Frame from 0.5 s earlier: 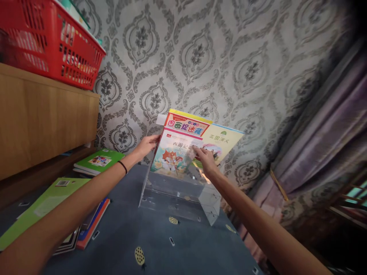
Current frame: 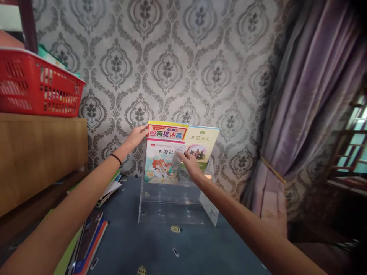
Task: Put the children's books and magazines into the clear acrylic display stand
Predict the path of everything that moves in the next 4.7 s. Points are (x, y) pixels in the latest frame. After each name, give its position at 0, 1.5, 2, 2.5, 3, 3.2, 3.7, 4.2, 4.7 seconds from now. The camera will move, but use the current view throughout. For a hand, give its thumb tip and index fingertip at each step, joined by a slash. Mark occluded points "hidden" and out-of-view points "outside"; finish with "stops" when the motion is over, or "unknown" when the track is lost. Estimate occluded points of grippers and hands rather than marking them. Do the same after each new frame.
small green book with a boy playing guitar on the cover: (68, 256) (68, 256) (68, 256) (68, 256) (68, 256) (68, 256) (68, 256) (56, 243) (55, 246)
left hand: (152, 129)/(152, 131) (154, 126)/(147, 120) (186, 130)/(180, 121) (185, 127)/(181, 129) (184, 128)/(181, 122) (166, 129)/(166, 121) (89, 193)/(89, 188) (77, 210)/(78, 205) (73, 213)/(77, 205)
right hand: (178, 152)/(177, 156) (166, 232)/(160, 224) (165, 235)/(159, 230) (165, 235)/(160, 232) (164, 233)/(158, 232) (162, 233)/(157, 233) (161, 235)/(156, 237) (161, 238)/(155, 240) (159, 240)/(153, 241)

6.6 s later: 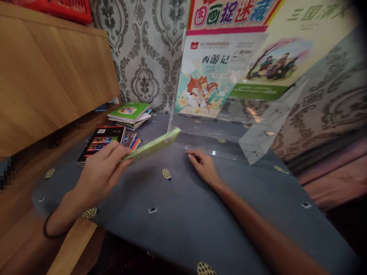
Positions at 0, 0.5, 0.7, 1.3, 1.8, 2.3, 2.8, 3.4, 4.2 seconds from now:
small green book with a boy playing guitar on the cover: (150, 146) (166, 171) (162, 170) (161, 170) (166, 171) (166, 178) stops
left hand: (129, 160)/(132, 159) (147, 180)/(153, 176) (146, 159)/(155, 155) (146, 157)/(153, 154) (153, 174)/(158, 165) (147, 169)/(152, 167) (141, 169)/(150, 163) (141, 167)/(151, 161) (143, 167)/(149, 163)
right hand: (189, 155)/(184, 154) (193, 153)/(188, 156) (161, 169)/(156, 168) (161, 169)/(161, 159) (178, 168)/(176, 159) (183, 174)/(185, 181) (152, 162)/(139, 149) (149, 160)/(144, 159) (175, 153)/(169, 148)

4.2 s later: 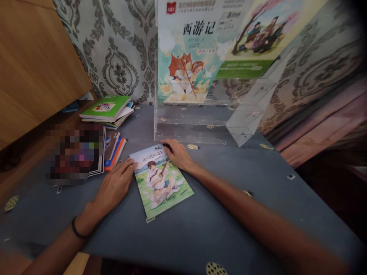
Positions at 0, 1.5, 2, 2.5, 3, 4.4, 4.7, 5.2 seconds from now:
left hand: (132, 171)/(138, 165) (157, 154)/(167, 151) (160, 156)/(171, 154) (162, 157)/(173, 158) (164, 162)/(176, 164) (171, 187)/(194, 194) (157, 193)/(189, 198) (125, 213)/(159, 216)

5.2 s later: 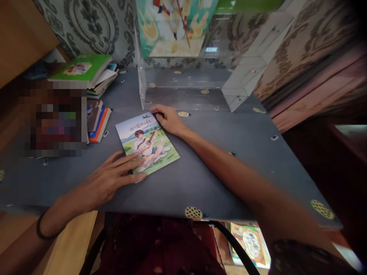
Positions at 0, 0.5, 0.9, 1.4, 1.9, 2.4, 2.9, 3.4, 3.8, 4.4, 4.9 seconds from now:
small green book with a boy playing guitar on the cover: (147, 144) (144, 146) (145, 145) (142, 153) (145, 147) (152, 155) (150, 155) (146, 157) (139, 155) stops
left hand: (115, 177)/(147, 177) (125, 162)/(128, 144) (123, 151)/(118, 135) (129, 148)/(132, 143) (131, 163)/(151, 148) (135, 159)/(135, 143) (120, 148)/(127, 139) (108, 171)/(115, 162) (106, 180)/(112, 174) (106, 180)/(112, 172) (108, 171)/(116, 167)
right hand: (158, 116)/(148, 112) (153, 135)/(144, 126) (153, 136)/(148, 126) (152, 138)/(146, 128) (183, 98)/(161, 108) (169, 112)/(159, 116) (167, 116)/(160, 118) (153, 137)/(146, 135) (123, 170)/(107, 170) (126, 148)/(115, 147) (131, 137)/(119, 134)

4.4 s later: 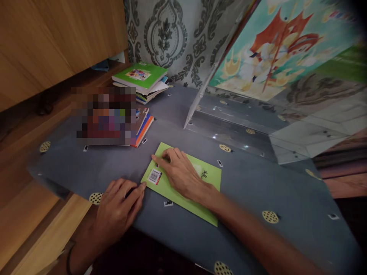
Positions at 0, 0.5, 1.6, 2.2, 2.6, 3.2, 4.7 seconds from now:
small green book with a boy playing guitar on the cover: (183, 181) (183, 181) (192, 182) (187, 180) (187, 180) (192, 179) (192, 136)
left hand: (139, 192)/(147, 186) (145, 184)/(151, 182) (164, 161)/(170, 150) (211, 192)/(221, 183) (202, 224)/(219, 213) (203, 209)/(209, 201) (173, 111)/(176, 121)
right hand: (163, 164)/(151, 158) (169, 154)/(158, 145) (215, 179)/(204, 168) (238, 175)/(226, 160) (236, 175)/(222, 163) (240, 178)/(222, 163) (211, 152)/(198, 146)

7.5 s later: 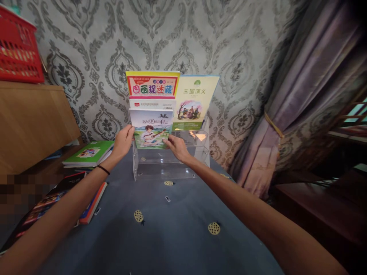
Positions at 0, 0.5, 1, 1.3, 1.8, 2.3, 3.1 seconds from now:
small green book with a boy playing guitar on the cover: (151, 129) (150, 128) (149, 132) (152, 135) (154, 136) (151, 143) (151, 143)
left hand: (134, 128)/(132, 135) (133, 126)/(132, 133) (133, 129)/(132, 135) (134, 130)/(133, 136) (136, 132)/(137, 137) (134, 138)/(134, 140) (134, 139)/(134, 140)

